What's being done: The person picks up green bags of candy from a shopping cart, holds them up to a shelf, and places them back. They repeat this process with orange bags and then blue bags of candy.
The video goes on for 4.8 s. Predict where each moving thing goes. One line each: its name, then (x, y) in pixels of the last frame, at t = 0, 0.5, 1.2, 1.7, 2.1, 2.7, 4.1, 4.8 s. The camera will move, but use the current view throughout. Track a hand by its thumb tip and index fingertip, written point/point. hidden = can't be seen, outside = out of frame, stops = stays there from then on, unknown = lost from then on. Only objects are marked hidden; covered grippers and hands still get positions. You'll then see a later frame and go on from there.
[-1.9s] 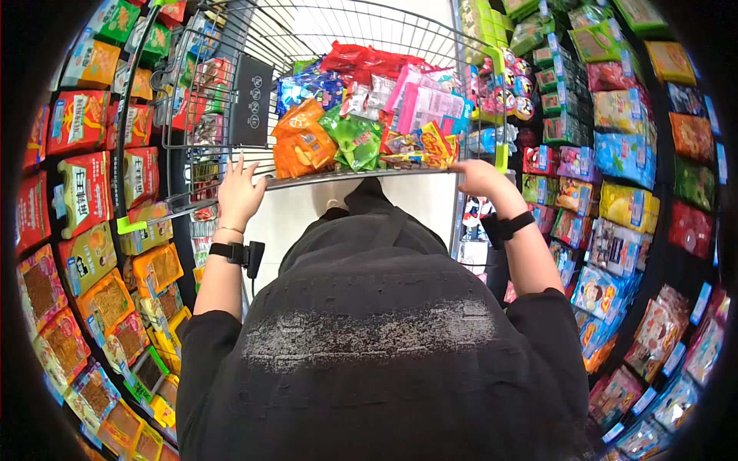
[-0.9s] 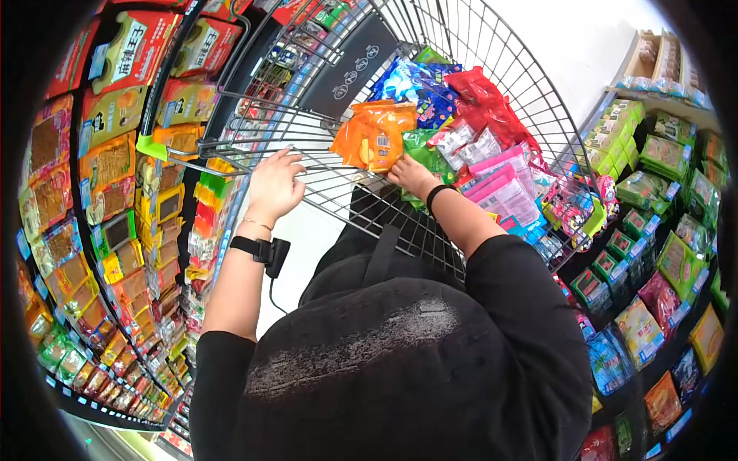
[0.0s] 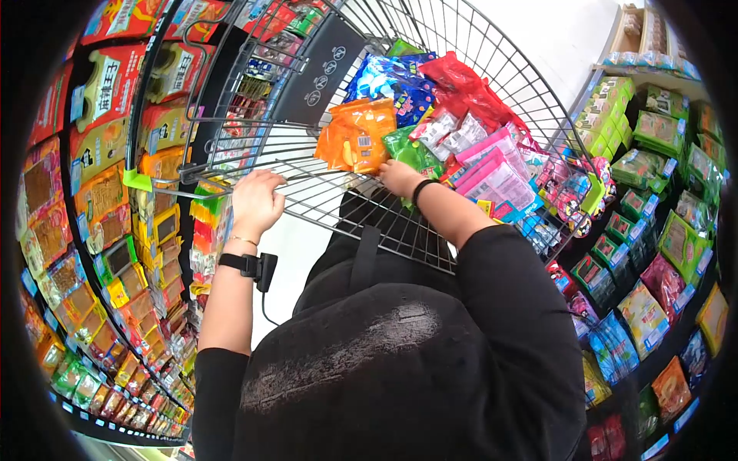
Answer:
wire shopping cart: (375, 133) (376, 131) (384, 114) (384, 114) (384, 114) (384, 114) (384, 114) (405, 179)
green apple candy bag: (413, 153) (413, 165) (427, 88) (393, 98) (306, 87) (297, 140) (467, 384) (452, 381)
green apple candy bag: hidden hidden (486, 175) (371, 218) (371, 218) (398, 174) (408, 394) (421, 407)
left hand: (276, 195)/(281, 185) (276, 192)/(280, 186) (358, 191)/(403, 154) (265, 132)/(326, 127) (245, 141)/(264, 119) (228, 178)/(246, 160) (411, 424)/(423, 420) (430, 353)/(460, 359)
right hand: (391, 184)/(389, 181) (431, 162)/(424, 162) (542, 231)/(537, 187) (482, 334)/(495, 306) (421, 231)/(435, 206) (404, 181)/(411, 174) (417, 408)/(428, 401) (435, 422)/(445, 412)

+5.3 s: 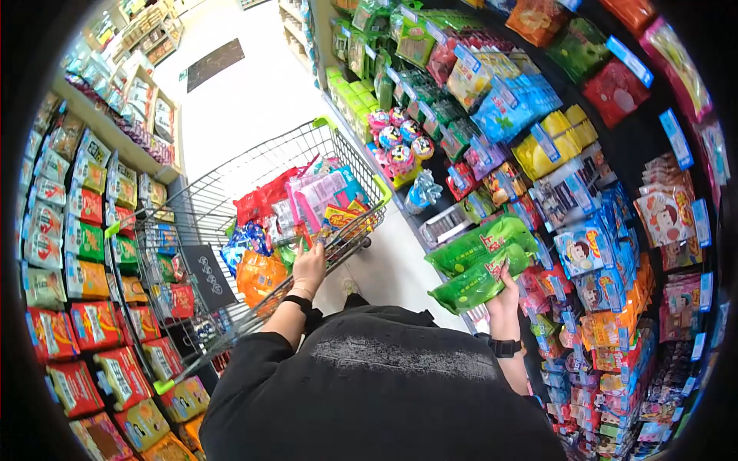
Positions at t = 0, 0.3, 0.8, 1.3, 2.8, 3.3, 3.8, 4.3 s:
wire shopping cart: (256, 242) (239, 211) (259, 142) (346, 53) stops
green apple candy bag: (479, 245) (463, 201) (502, 172) (539, 114) (466, 29) (463, 28) (472, 25) (500, 37)
green apple candy bag: (480, 281) (462, 240) (503, 210) (551, 148) (567, 36) (552, 30) (570, 42) (584, 38)
left hand: (318, 255)/(319, 249) (321, 194)/(314, 174) (279, 148)/(279, 145) (377, 87)/(384, 61) (461, 24)/(466, 29) (459, 24)/(460, 26) (466, 20)/(469, 22) (491, 31)/(496, 31)
right hand: (504, 267)/(499, 254) (491, 223)/(485, 210) (527, 198)/(529, 187) (568, 136)/(566, 129) (586, 25)/(586, 32) (576, 15)/(579, 18) (588, 27)/(596, 35) (573, 28)/(581, 34)

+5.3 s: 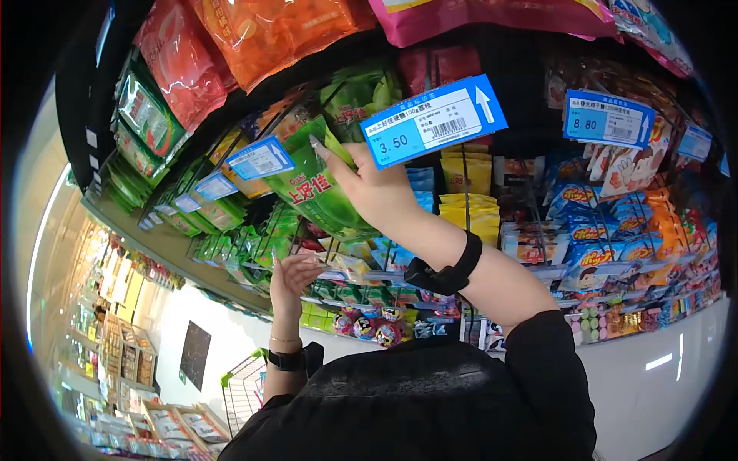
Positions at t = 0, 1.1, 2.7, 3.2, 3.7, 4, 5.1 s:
green apple candy bag: (323, 182) (349, 155) hidden hidden hidden hidden hidden
green apple candy bag: hidden hidden (335, 420) (319, 420) (259, 447) (203, 417) (425, 330)
left hand: (273, 259)/(306, 256) (239, 345)/(266, 334) (329, 423)/(335, 430) (313, 425)/(317, 426) (257, 444)/(258, 446) (210, 429)/(211, 429) (388, 365)/(399, 336)
right hand: (323, 156)/(337, 157) (341, 130)/(363, 115) (421, 339)/(426, 331) (391, 358)/(400, 352) (358, 358)/(359, 353) (312, 375)/(302, 365) (431, 348)/(426, 328)

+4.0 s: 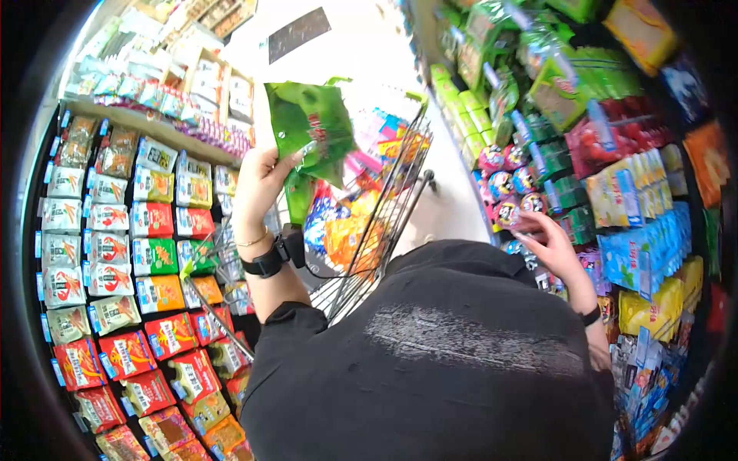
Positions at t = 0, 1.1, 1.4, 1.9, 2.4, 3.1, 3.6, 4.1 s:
green apple candy bag: (311, 129) (611, 342) (607, 348) (611, 348) hidden hidden hidden hidden
green apple candy bag: hidden hidden (610, 342) (611, 313) (599, 172) (602, 173) (586, 213) (585, 225)
green apple candy bag: hidden (623, 304) (623, 313) (629, 268) (601, 95) (616, 105) (600, 148) (594, 158)
left hand: (302, 155)/(301, 153) (593, 347)/(604, 323) (591, 358)/(609, 331) (593, 313)/(609, 287) (558, 160)/(574, 147) (563, 198)/(585, 162) (540, 258)/(560, 205) (535, 268)/(557, 218)
right hand: (524, 240)/(523, 214) (610, 373)/(617, 350) (608, 377)/(614, 359) (628, 363)/(633, 352) unknown

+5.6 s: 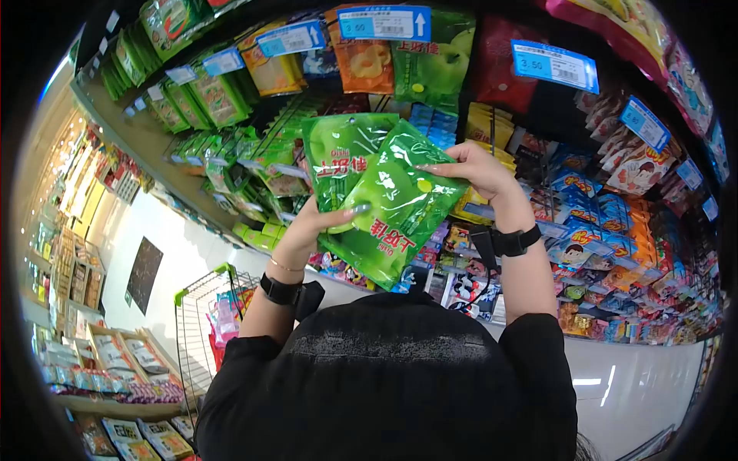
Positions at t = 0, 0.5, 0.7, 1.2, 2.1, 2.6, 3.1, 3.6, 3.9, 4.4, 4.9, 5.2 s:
green apple candy bag: (398, 202) (423, 204) (436, 244) (498, 277) (631, 378) (598, 306) (535, 279) (616, 361) (627, 413) (536, 345) (459, 301) (392, 319)
green apple candy bag: (344, 161) (337, 169) (387, 174) (470, 208) (474, 222) (538, 303) (505, 307) (500, 285) (503, 278) (450, 229) (326, 291) (316, 286)
left hand: (352, 211)/(357, 188) (362, 208)/(362, 185) (391, 234)/(391, 199) (460, 241)/(461, 224) (456, 243)/(459, 224) (519, 309)/(545, 267) (491, 312)/(493, 298) (483, 294)/(492, 268) (491, 282)/(497, 261) (423, 220)/(438, 224) (310, 297)/(324, 289) (324, 299)/(327, 287)
right hand: (432, 172)/(423, 168) (466, 220)/(459, 205) (497, 237)/(488, 208) (520, 257)/(515, 255) (652, 377)/(649, 381) (619, 318)/(621, 313) (553, 293)/(560, 288) (641, 365)/(641, 371) (648, 401)/(647, 410) (552, 338)/(561, 331) (450, 302)/(445, 284) (362, 305)/(364, 307)

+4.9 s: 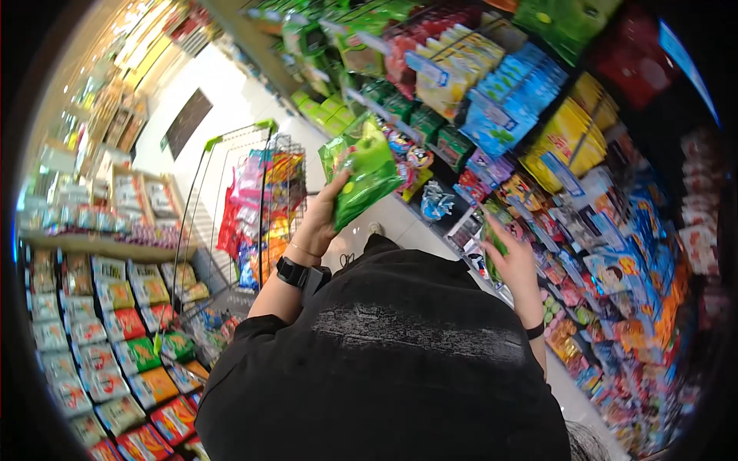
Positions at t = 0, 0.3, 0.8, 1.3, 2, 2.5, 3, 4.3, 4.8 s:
green apple candy bag: (494, 248) (418, 229) (356, 200) (313, 223) (312, 226) (309, 222) (332, 222) (366, 247) (330, 263)
green apple candy bag: (361, 169) (353, 160) (322, 176) (286, 207) (284, 204) (278, 206) (310, 174) (307, 211) (289, 221)
left hand: (341, 168)/(360, 167) (356, 177)/(364, 166) (270, 189)/(267, 173) (287, 174)/(293, 175) (270, 178)/(281, 178) (269, 202)/(289, 154) (279, 166)/(292, 169) (267, 177)/(281, 183) (256, 179)/(277, 184)
right hand: (484, 244)/(488, 223) (393, 199)/(394, 204) (343, 179)/(349, 185) (295, 212)/(310, 211) (295, 207)/(304, 208) (292, 206)/(318, 213) (351, 182)/(357, 190) (362, 174)/(356, 190) (313, 231)/(317, 214)

